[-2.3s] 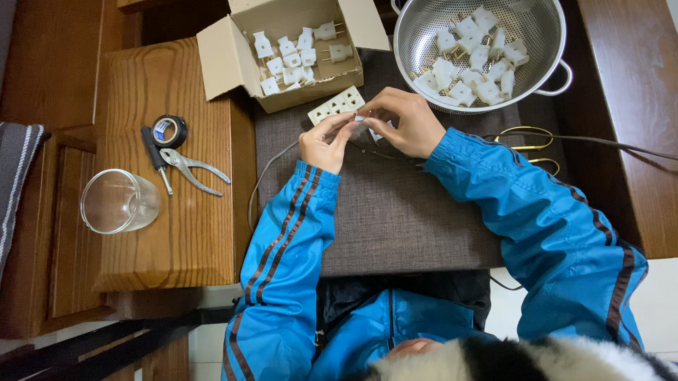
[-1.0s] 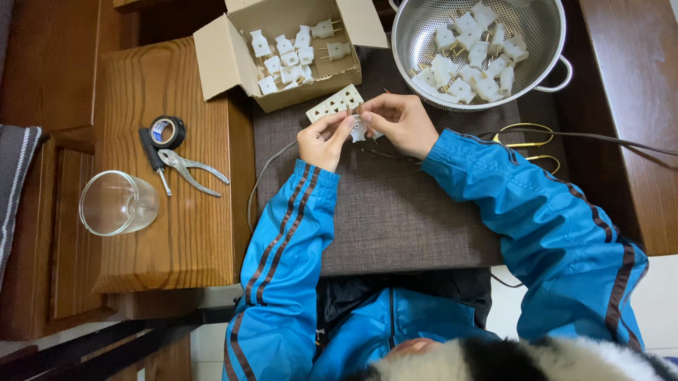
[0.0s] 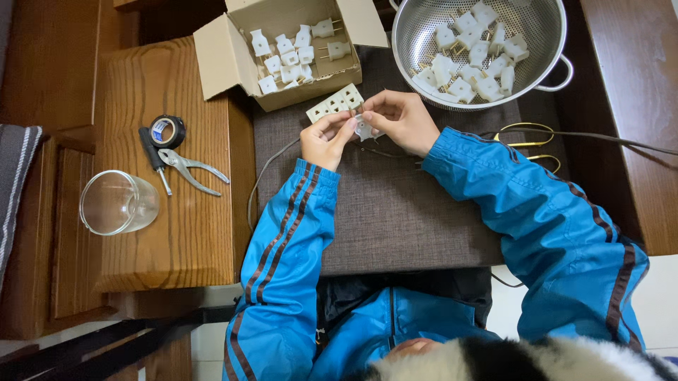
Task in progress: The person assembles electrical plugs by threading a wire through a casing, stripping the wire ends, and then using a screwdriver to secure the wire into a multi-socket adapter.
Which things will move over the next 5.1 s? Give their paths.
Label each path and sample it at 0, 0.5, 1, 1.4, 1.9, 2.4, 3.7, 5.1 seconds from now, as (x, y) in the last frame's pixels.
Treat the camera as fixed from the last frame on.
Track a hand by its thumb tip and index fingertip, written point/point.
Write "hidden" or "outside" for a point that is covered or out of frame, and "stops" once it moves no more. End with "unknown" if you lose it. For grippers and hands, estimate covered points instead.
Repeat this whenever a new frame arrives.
white two-pin plug: (362, 128) (364, 130) (366, 131) (365, 132) (365, 132) (364, 131) (341, 114) (354, 116)
left hand: (358, 121)/(352, 113) (357, 121)/(351, 111) (364, 123)/(355, 106) (360, 120)/(355, 106) (357, 121)/(358, 110) (356, 118)/(358, 105) (330, 111)/(327, 96) (345, 116)/(342, 102)
right hand: (363, 115)/(360, 110) (363, 118)/(360, 111) (365, 118)/(361, 111) (363, 118)/(356, 112) (363, 120)/(361, 113) (364, 119)/(360, 110) (379, 126)/(381, 114) (361, 127)/(358, 112)

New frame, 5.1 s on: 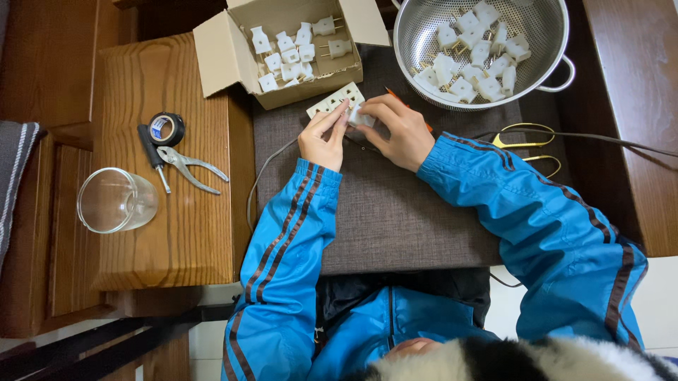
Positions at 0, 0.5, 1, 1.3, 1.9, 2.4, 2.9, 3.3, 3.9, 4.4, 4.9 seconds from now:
white two-pin plug: (355, 114) (356, 115) (357, 117) (357, 117) (359, 120) (354, 115) (324, 105) (329, 107) (335, 110) (335, 111) (354, 112)
left hand: (345, 114)/(342, 100) (348, 115)/(349, 100) (347, 118)/(352, 102) (345, 119)/(353, 101) (348, 118)/(349, 101) (352, 116)/(346, 102) (325, 106)/(312, 97) (333, 108)/(319, 95) (337, 111)/(324, 97) (337, 112)/(321, 96) (358, 124)/(345, 103)
right hand: (362, 126)/(359, 111) (360, 127)/(357, 113) (362, 127)/(360, 114) (362, 128)/(361, 114) (357, 133)/(358, 112) (362, 122)/(364, 121) (365, 124)/(361, 122) (364, 150)/(365, 146) (365, 148)/(367, 144) (359, 157)/(364, 152) (364, 119)/(364, 115)

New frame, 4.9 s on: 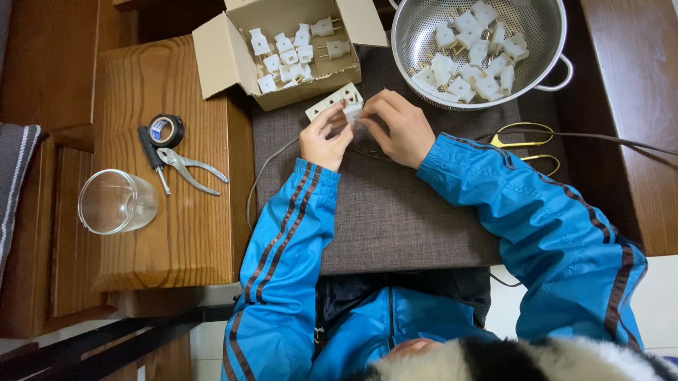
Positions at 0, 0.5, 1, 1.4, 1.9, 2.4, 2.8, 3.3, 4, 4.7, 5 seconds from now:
white two-pin plug: (353, 112) (357, 115) (353, 113) (350, 110) (352, 115) (354, 116) (348, 114) (324, 107) (351, 118) (353, 118) (328, 107)
left hand: (357, 124)/(344, 103) (362, 126)/(349, 106) (356, 123)/(345, 104) (354, 121)/(343, 101) (351, 119)/(340, 101) (363, 121)/(356, 105) (354, 117)/(346, 113) (318, 105)/(323, 108) (344, 115)/(346, 120) (346, 116)/(349, 119) (325, 108)/(327, 109)
right hand: (363, 119)/(363, 115) (366, 120)/(365, 116) (367, 120)/(362, 117) (367, 121)/(355, 116) (366, 113)/(365, 93) (363, 111)/(362, 103) (373, 99)/(362, 93) (373, 149)/(372, 150) (365, 114)/(366, 109) (361, 130)/(357, 123) (368, 121)/(369, 104)

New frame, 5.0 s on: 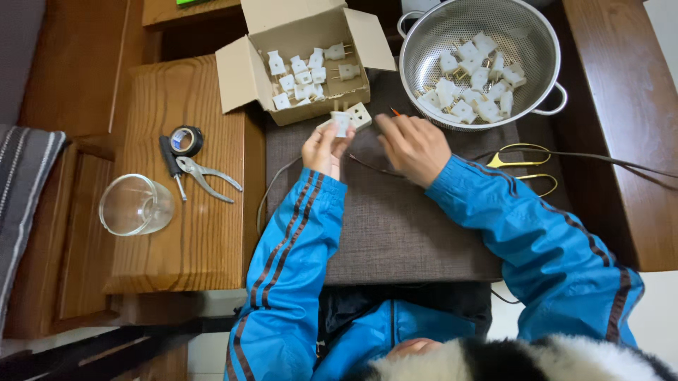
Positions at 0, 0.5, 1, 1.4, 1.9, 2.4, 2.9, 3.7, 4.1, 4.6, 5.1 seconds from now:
orange screwdriver: (397, 113) (395, 131) (403, 105) (398, 106) (385, 106) (386, 108) (389, 115) (408, 110) (404, 115) (398, 113) (394, 114)
right hand: (378, 136)/(379, 120) (400, 146)/(405, 132) (391, 104)/(386, 89) (387, 113)/(386, 103) (385, 117)/(385, 110) (385, 121)/(383, 114) (389, 120)/(382, 120) (390, 114)/(392, 107) (388, 118)/(398, 113) (388, 123)/(393, 104) (388, 123)/(388, 110)

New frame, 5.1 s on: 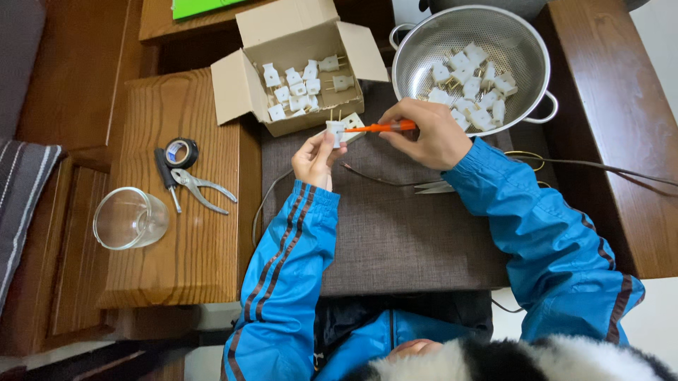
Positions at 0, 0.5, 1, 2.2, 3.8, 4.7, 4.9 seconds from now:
white two-pin plug: (336, 132) (337, 132) (342, 135) (338, 133) (293, 114) hidden hidden
orange screwdriver: (381, 127) (376, 132) (380, 137) (378, 140) (369, 156) (353, 183) (353, 178)
left hand: (331, 134)/(331, 134) (331, 132)/(334, 133) (339, 138)/(337, 139) (338, 138)/(332, 131) (297, 124)/(284, 117) (302, 76)/(302, 71) unknown
right hand: (382, 133)/(382, 120) (383, 133)/(375, 129) (380, 139)/(381, 133) (376, 145)/(379, 137) (370, 160)/(371, 153) (346, 189)/(344, 168) (346, 193)/(346, 167)

